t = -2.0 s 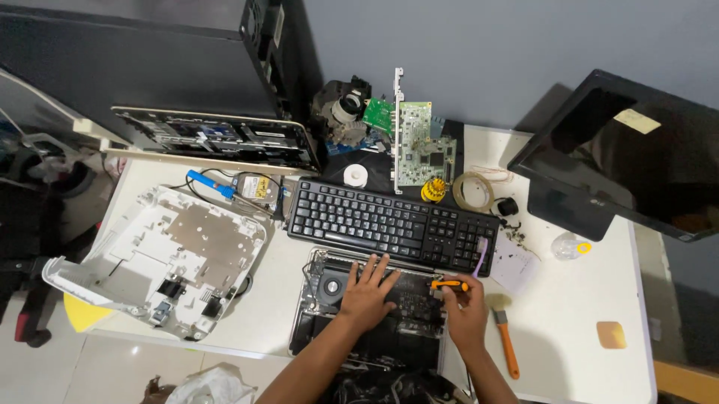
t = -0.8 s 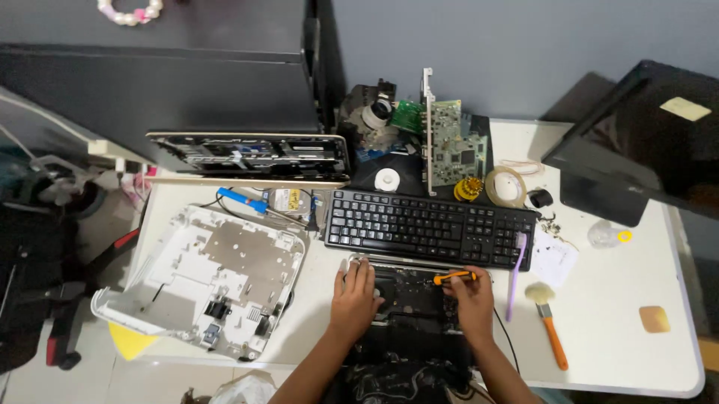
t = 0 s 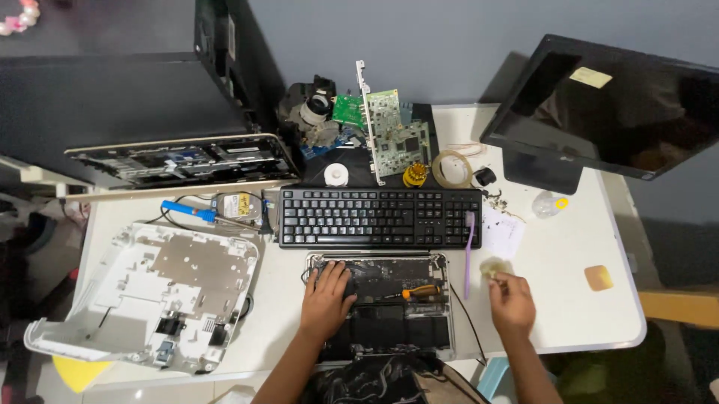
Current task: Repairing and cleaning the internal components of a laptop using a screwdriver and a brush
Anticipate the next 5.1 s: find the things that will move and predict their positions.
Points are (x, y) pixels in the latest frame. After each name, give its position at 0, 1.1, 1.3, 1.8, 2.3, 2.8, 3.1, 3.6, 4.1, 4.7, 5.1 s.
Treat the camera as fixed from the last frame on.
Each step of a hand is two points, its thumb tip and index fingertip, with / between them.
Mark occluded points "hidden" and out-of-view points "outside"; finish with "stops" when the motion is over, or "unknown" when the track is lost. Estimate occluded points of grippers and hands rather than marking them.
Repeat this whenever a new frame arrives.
purple toothbrush: (469, 254) (346, 272) (354, 271) (377, 270) (346, 270) (377, 279) (354, 276) (391, 271) (452, 276) (461, 275) (457, 279)
left hand: (354, 295)/(348, 271) (363, 312)/(351, 278) (363, 313)/(351, 277) (362, 313)/(350, 277) (361, 315)/(349, 278) (362, 313)/(349, 277) (361, 314)/(349, 278) (362, 313)/(341, 268) (360, 307)/(340, 270) (366, 319)/(353, 261) (363, 317)/(354, 261)
right hand: (495, 283)/(496, 277) (364, 278)/(357, 270) (375, 277)/(366, 268) (400, 273)/(391, 264) (372, 276)/(357, 265) (402, 284)/(392, 275) (373, 283)/(365, 273) (413, 281)/(403, 267) (466, 287)/(461, 276) (472, 292)/(465, 279) (467, 294)/(459, 280)

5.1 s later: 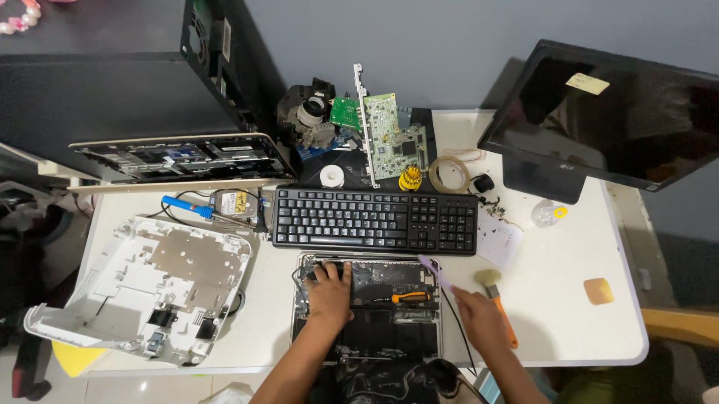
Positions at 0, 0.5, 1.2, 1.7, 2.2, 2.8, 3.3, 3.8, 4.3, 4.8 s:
purple toothbrush: (447, 285) (445, 286) (379, 269) (378, 272) (424, 283) (386, 275) (450, 300) (447, 288) (453, 317) (451, 300)
left hand: (353, 320)/(347, 263) (353, 320)/(348, 262) (351, 317)/(332, 270) (356, 312)/(320, 270) stops
right hand: (460, 301)/(452, 287) (460, 304)/(454, 290) (393, 277)/(385, 271) (389, 282)/(382, 272) (433, 301)/(432, 290) (397, 287)/(389, 276) (461, 326)/(459, 309) (453, 303)/(452, 286) (459, 340)/(456, 321) (454, 318)/(452, 303)

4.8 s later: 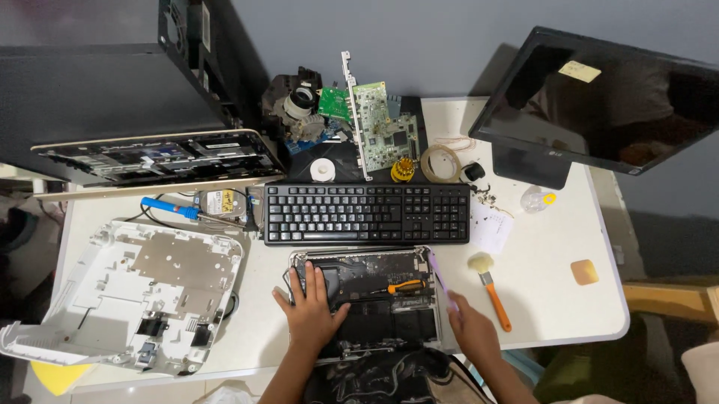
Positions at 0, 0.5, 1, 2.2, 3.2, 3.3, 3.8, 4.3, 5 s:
orange and black screwdriver: (397, 288) (397, 288) (397, 288) (376, 288) (352, 287) (351, 287) (350, 284) (342, 277) (322, 307)
purple toothbrush: (446, 291) (442, 309) (434, 279) (443, 300) (404, 286) (397, 281) (428, 280) (396, 281) (434, 280)
left hand: (349, 304)/(316, 269) (349, 305)/(317, 269) (375, 303)/(373, 287) (351, 292)/(347, 290) (325, 286)/(328, 290) (325, 286)/(328, 289) (324, 280)/(328, 288) (316, 271)/(319, 275) (316, 274)/(323, 277)
right hand: (451, 309)/(447, 294) (443, 335)/(444, 311) (438, 298)/(439, 274) (447, 318)/(446, 297) (409, 306)/(405, 283) (404, 302)/(400, 278) (431, 304)/(429, 275) (401, 301)/(397, 275) (437, 300)/(438, 274)

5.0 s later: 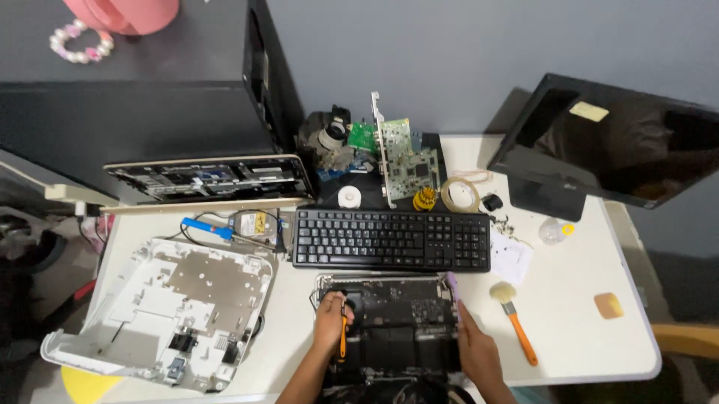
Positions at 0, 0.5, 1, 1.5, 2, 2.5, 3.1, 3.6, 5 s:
orange and black screwdriver: (343, 332) (345, 335) (346, 333) (346, 339) (346, 344) stops
purple toothbrush: (457, 305) (428, 308) (389, 329) (419, 313) (450, 303) (407, 307) (406, 322) (405, 312) (395, 317)
right hand: (461, 325)/(461, 299) (434, 328)/(427, 299) (397, 343)/(387, 318) (421, 326)/(421, 304) (452, 325)/(450, 298) (413, 321)/(409, 296) (414, 347)/(407, 320) (414, 334)/(406, 308) (403, 332)/(393, 314)

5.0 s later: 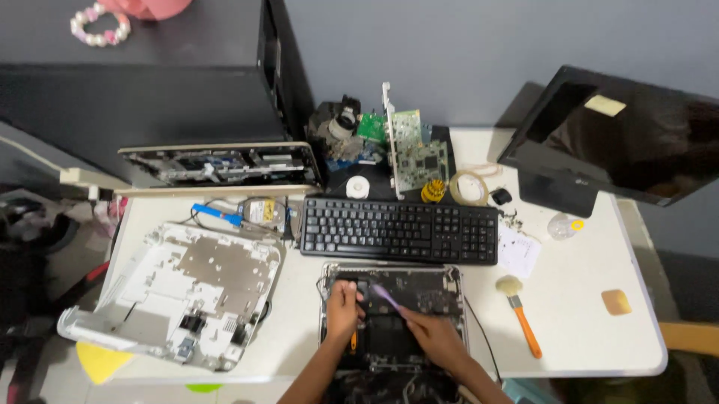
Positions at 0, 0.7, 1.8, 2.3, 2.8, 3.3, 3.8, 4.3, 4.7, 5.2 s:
purple toothbrush: (401, 309) (385, 287) (377, 289) (368, 274) (375, 276) (388, 275) (378, 278) (377, 275) (370, 274) (371, 275)
left hand: (351, 284)/(357, 296) (346, 294)/(348, 303) (368, 314)/(354, 311) (374, 312)/(360, 307) stops
right hand: (409, 324)/(399, 306) (396, 305)/(384, 285) (388, 302)/(377, 290) (384, 276)/(367, 274) (397, 281)/(378, 275) (405, 285)/(389, 274) (395, 280)/(381, 274) (390, 278)/(379, 273) (385, 277)/(372, 272) (390, 284)/(374, 274)

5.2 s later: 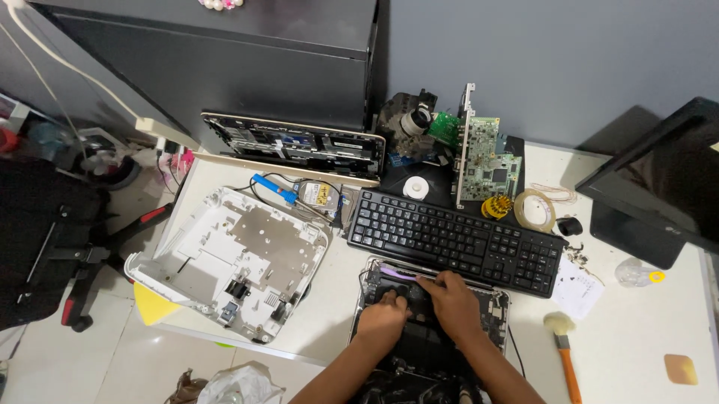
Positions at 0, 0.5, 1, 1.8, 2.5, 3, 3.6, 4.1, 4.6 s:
purple toothbrush: (415, 278) (416, 280) (417, 282) (420, 280) (420, 281) (445, 288) (415, 275) (451, 292) (420, 283)
right hand: (433, 292)/(419, 278) (431, 290)/(418, 280) (430, 290)/(419, 282) (433, 290)/(422, 279) (433, 290)/(424, 280) (459, 298)/(449, 287) (427, 284)/(416, 275) (465, 304)/(456, 291) (434, 294)/(423, 280)

